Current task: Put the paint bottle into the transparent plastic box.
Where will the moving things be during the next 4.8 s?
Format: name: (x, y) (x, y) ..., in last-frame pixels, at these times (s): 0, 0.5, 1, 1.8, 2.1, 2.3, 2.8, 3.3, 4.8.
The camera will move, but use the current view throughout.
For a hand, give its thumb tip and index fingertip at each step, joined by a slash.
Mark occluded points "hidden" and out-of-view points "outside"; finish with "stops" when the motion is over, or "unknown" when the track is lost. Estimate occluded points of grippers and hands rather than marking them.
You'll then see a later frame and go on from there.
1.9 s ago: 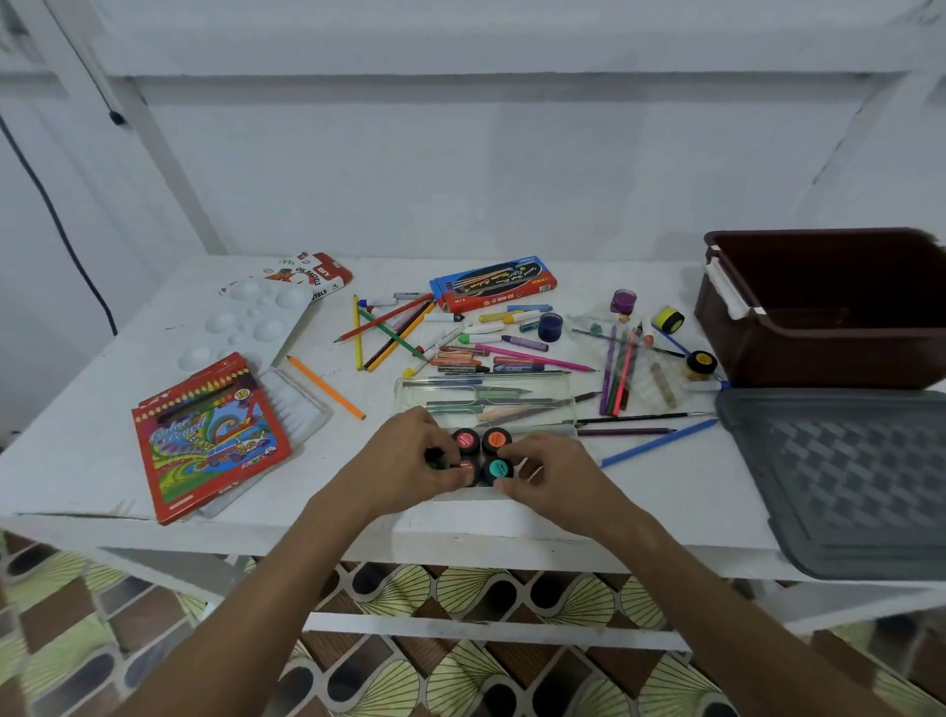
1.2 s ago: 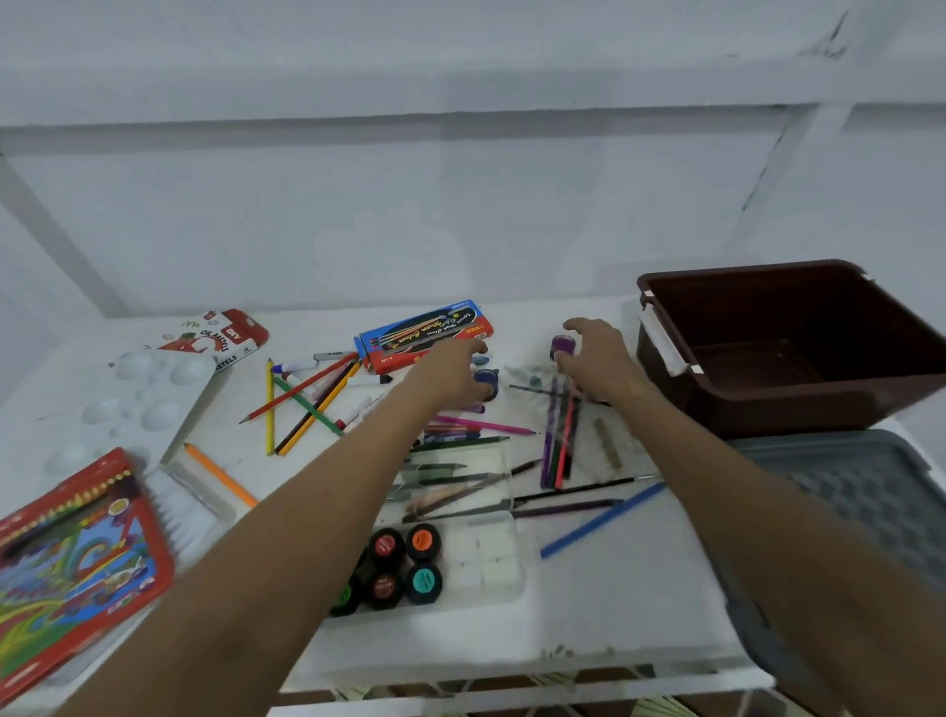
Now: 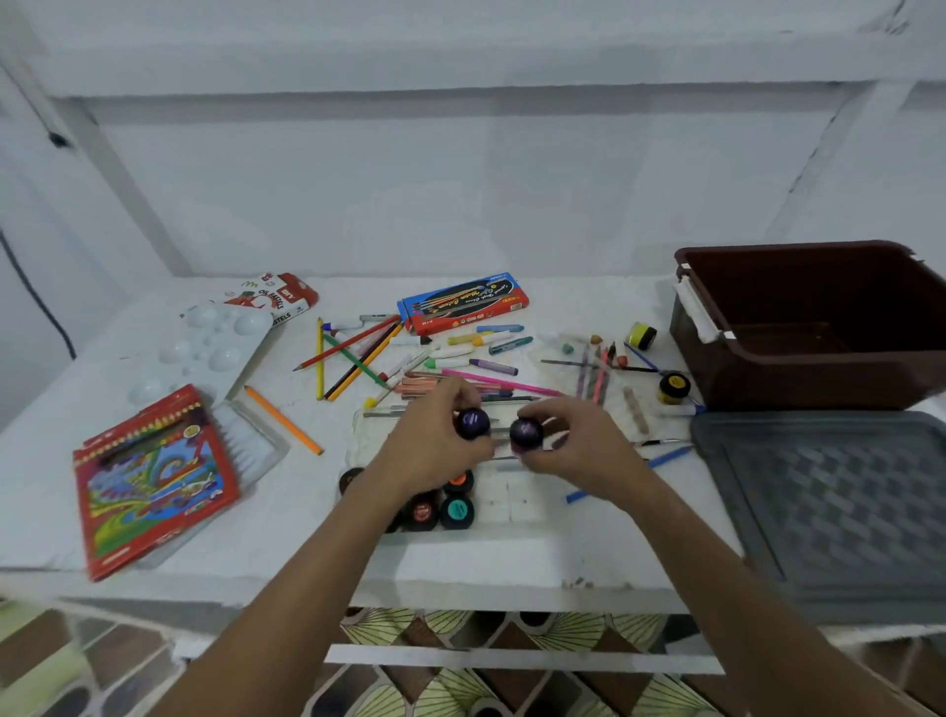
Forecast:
dark blue paint bottle: (471, 424) (490, 475) stops
purple paint bottle: (526, 433) (523, 481) stops
lemon yellow paint bottle: (640, 336) (640, 336) (640, 336) (640, 336) (640, 336) (640, 336) (640, 336) (641, 330) (494, 503)
golden yellow paint bottle: (674, 387) (674, 387) (674, 387) (674, 387) (674, 387) (674, 387) (675, 383) (673, 379) (530, 503)
left hand: (493, 444)/(484, 408) (513, 500)/(503, 457) (511, 502)/(486, 474) (494, 496)/(494, 468) (503, 471)/(503, 453) (548, 416)/(543, 400) (630, 343)/(644, 308) (636, 342)/(646, 310) (524, 535)/(493, 493)
right hand: (519, 457)/(516, 418) (510, 511)/(516, 467) (512, 499)/(514, 462) (519, 487)/(495, 457) (530, 476)/(525, 422) (600, 416)/(606, 386) (662, 387)/(668, 382) (663, 377)/(667, 390) (532, 519)/(525, 480)

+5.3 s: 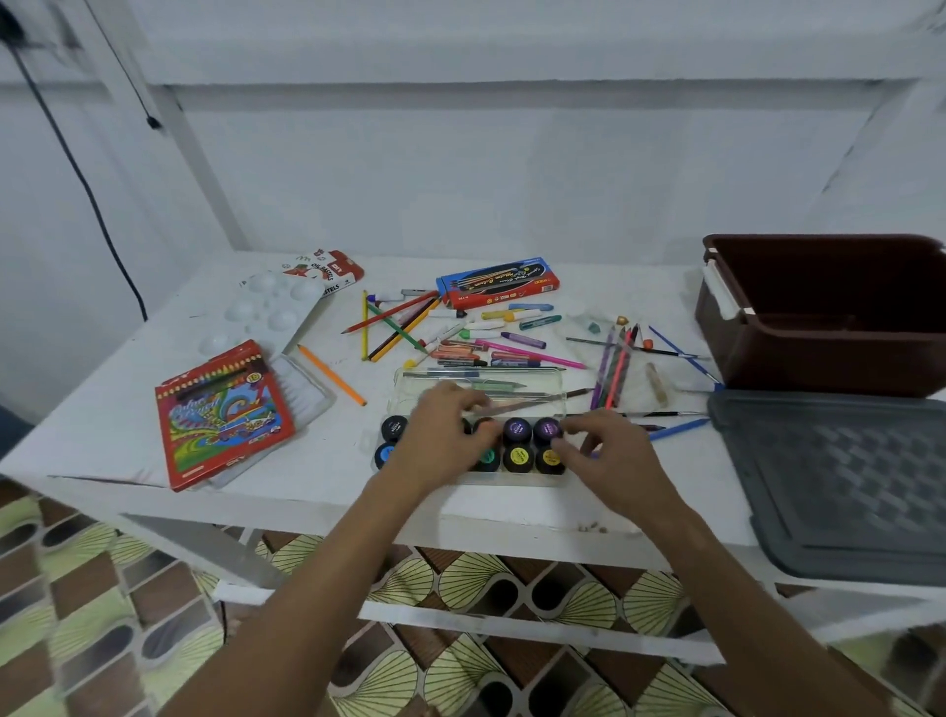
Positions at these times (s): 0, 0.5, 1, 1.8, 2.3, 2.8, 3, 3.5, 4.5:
transparent plastic box lid: (480, 392) (477, 390) (466, 366) (463, 438) stops
left hand: (503, 422)/(491, 401) (398, 387)/(392, 393) (379, 345)/(381, 353) (391, 469)/(371, 428) (401, 466)/(385, 419) (413, 464)/(385, 409) (414, 462)/(387, 411) (389, 436)/(371, 408) (377, 432)/(374, 455)
right hand: (554, 440)/(556, 419) (555, 397)/(573, 392) (559, 343)/(552, 358) (557, 465)/(557, 441) (558, 456)/(562, 441) (552, 443)/(560, 424) (550, 442)/(557, 425) (552, 440)/(559, 425) (558, 438)/(553, 438)

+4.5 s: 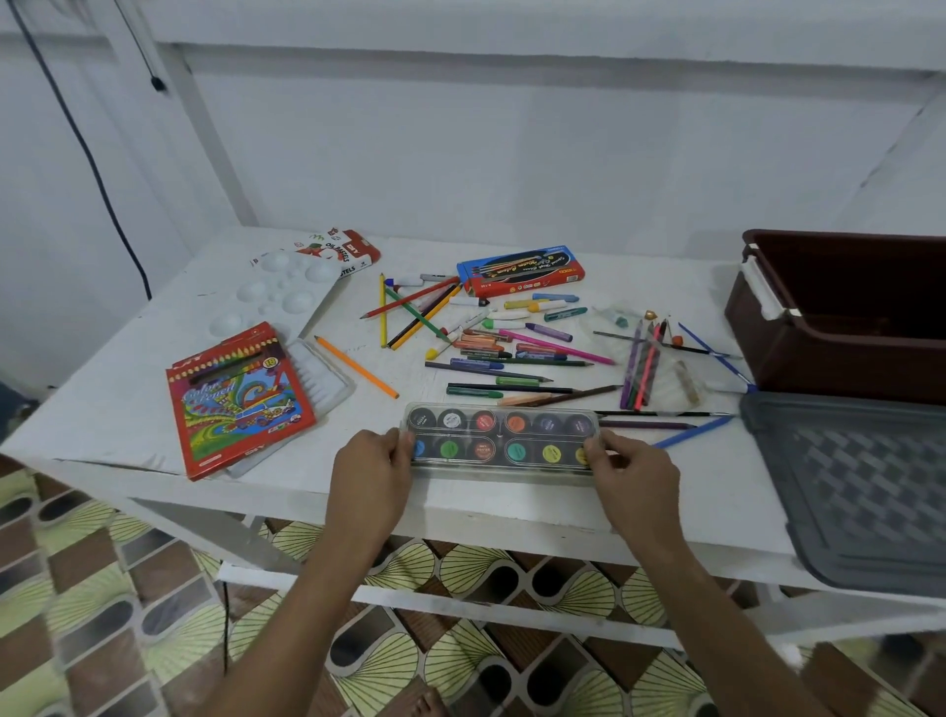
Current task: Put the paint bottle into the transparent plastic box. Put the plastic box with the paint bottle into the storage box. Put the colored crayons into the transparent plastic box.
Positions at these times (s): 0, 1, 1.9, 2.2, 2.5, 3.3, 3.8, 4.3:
dark blue paint bottle: (547, 424) (688, 274) (921, 287) (893, 298) (882, 306) (868, 300) hidden hidden
purple paint bottle: (579, 426) (729, 279) outside (942, 295) (928, 297) (895, 302) hidden hidden
lemon yellow paint bottle: (551, 454) (690, 308) (928, 311) (901, 322) (889, 327) (878, 319) stops
golden yellow paint bottle: (582, 455) (732, 314) outside hidden hidden hidden hidden (904, 315)
teal paint bottle: (516, 452) (645, 302) (891, 308) (867, 318) (856, 324) (847, 317) stops
brown paint bottle: (482, 451) (605, 294) (873, 300) (851, 311) (840, 317) (835, 312) (876, 302) hidden
transparent plastic paint box: (500, 448) (627, 290) (887, 298) (863, 308) (852, 314) stops
transparent plastic box lid: (500, 435) (628, 281) (879, 292) (855, 303) (844, 309) (835, 305) (847, 302) (847, 302)
left hand: (404, 426)/(399, 449) (571, 316)/(551, 279) (847, 315)/(808, 277) (824, 331)/(786, 294) (808, 332)/(780, 299) (793, 320)/(786, 302) (820, 246)/(804, 244) (595, 306)/(582, 291)
right hand: (593, 438)/(586, 438) (699, 320)/(719, 300) outside/(938, 280) (922, 334)/(911, 292) (908, 335)/(892, 306) (896, 333)/(890, 318) (876, 265)/(869, 267) (665, 331)/(662, 326)

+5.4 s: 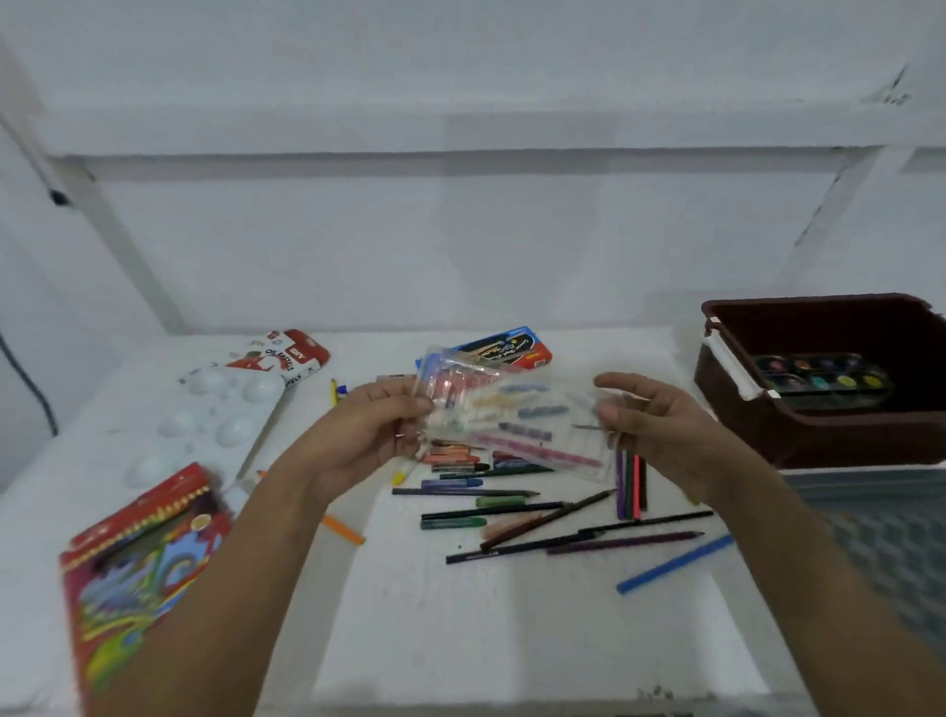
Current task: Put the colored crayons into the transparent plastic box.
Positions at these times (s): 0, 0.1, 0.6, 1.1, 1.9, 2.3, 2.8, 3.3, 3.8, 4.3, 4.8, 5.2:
clear ribbed plastic crayon tray: (514, 415) (486, 417) (379, 404) (400, 440) (466, 601) (462, 589) stops
yellow crayon with white wrapper: (406, 469) (406, 469) (406, 469) (406, 469) (406, 469) (406, 469) (390, 464) (374, 459) (368, 516) (382, 560) (392, 578) (395, 580)
red crayon with white wrapper: hidden hidden hidden hidden (419, 446) (419, 446) (419, 446) (415, 435) (407, 520) (396, 576) (401, 583) (403, 587)
left hand: (438, 415)/(446, 403) (403, 417)/(415, 411) (372, 417)/(366, 407) (340, 417)/(322, 375) (392, 576)/(376, 540) (387, 534)/(373, 511) (407, 470)/(390, 472) (383, 460)/(376, 459) (378, 517)/(369, 506) (395, 547)/(388, 528) (395, 569)/(386, 538) (395, 571)/(388, 537)
right hand: (610, 414)/(589, 385) (582, 415)/(566, 383) (446, 415)/(443, 401) (486, 422)/(465, 412) (543, 585)/(552, 552) (532, 537)/(543, 504) (420, 436)/(412, 420) (420, 435)/(415, 420) (403, 537)/(405, 501) (388, 570)/(402, 542) (398, 576)/(395, 550) (397, 581)/(394, 548)

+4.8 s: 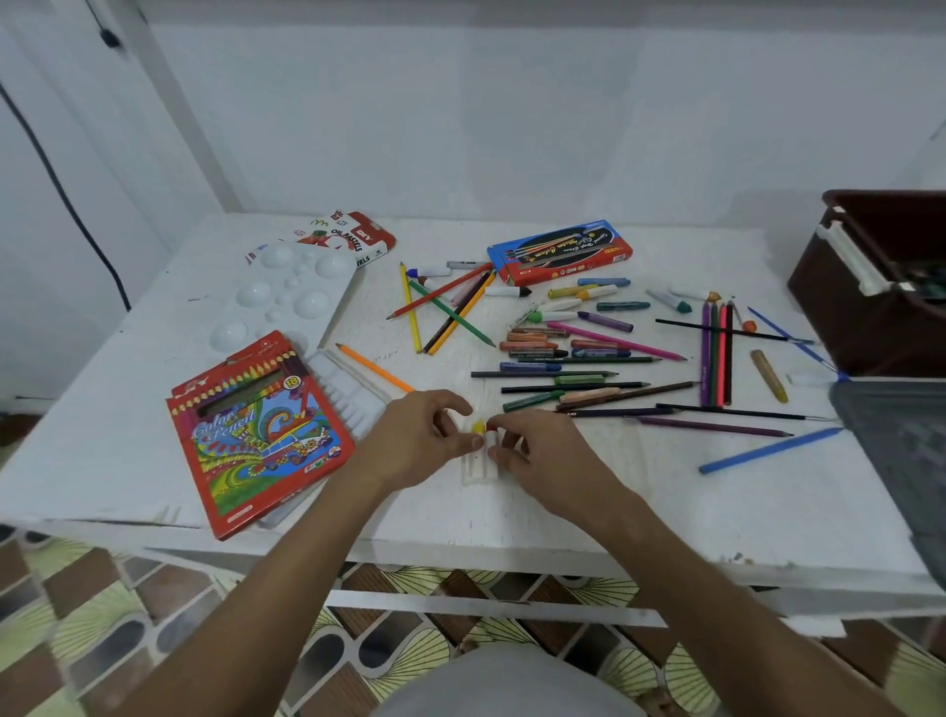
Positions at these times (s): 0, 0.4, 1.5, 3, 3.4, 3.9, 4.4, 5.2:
blue crayon with white wrapper: (429, 272) (429, 272) (421, 273) (506, 439) (502, 458) stops
brown crayon with white wrapper: hidden hidden (443, 265) (529, 445) (520, 450) stops
left hand: (485, 435)/(473, 409) (485, 437)/(474, 408) (420, 263)/(418, 250) (510, 407)/(514, 407) (509, 415)/(506, 404) (509, 439)/(511, 422) (514, 452)/(511, 430) (497, 327)/(492, 315)
right hand: (490, 440)/(484, 420) (488, 445)/(482, 418) (443, 270)/(449, 272) (518, 428)/(527, 415) (515, 434)/(519, 417) (512, 460)/(503, 421) (508, 461)/(508, 413) (554, 346)/(550, 326)

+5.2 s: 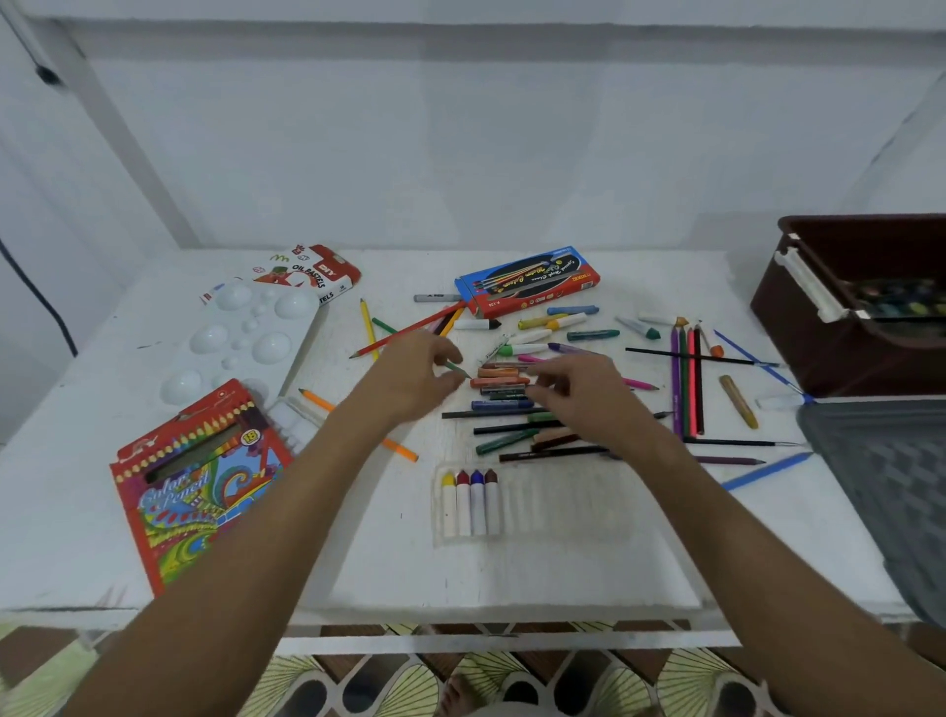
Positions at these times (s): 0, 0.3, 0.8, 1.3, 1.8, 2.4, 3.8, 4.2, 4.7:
black crayon with white wrapper: (479, 324) (479, 324) (484, 329) (489, 400) (508, 483) (505, 501) stops
green crayon with white wrapper: (525, 340) (525, 340) (515, 348) (535, 395) (530, 487) (523, 503) (513, 504) stops
left hand: (466, 367)/(461, 353) (478, 314)/(483, 302) (474, 331)/(470, 326) (501, 404)/(491, 376) (518, 480)/(512, 452) (518, 491)/(512, 469) (509, 433)/(500, 412) (527, 330)/(526, 309) (525, 339)/(516, 323)
right hand: (525, 386)/(520, 364) (525, 340)/(520, 326) (518, 353)/(516, 344) (529, 396)/(527, 377) (523, 477)/(526, 450) (524, 490)/(514, 462) (543, 457)/(534, 434) (582, 319)/(577, 305) (572, 327)/(563, 322)

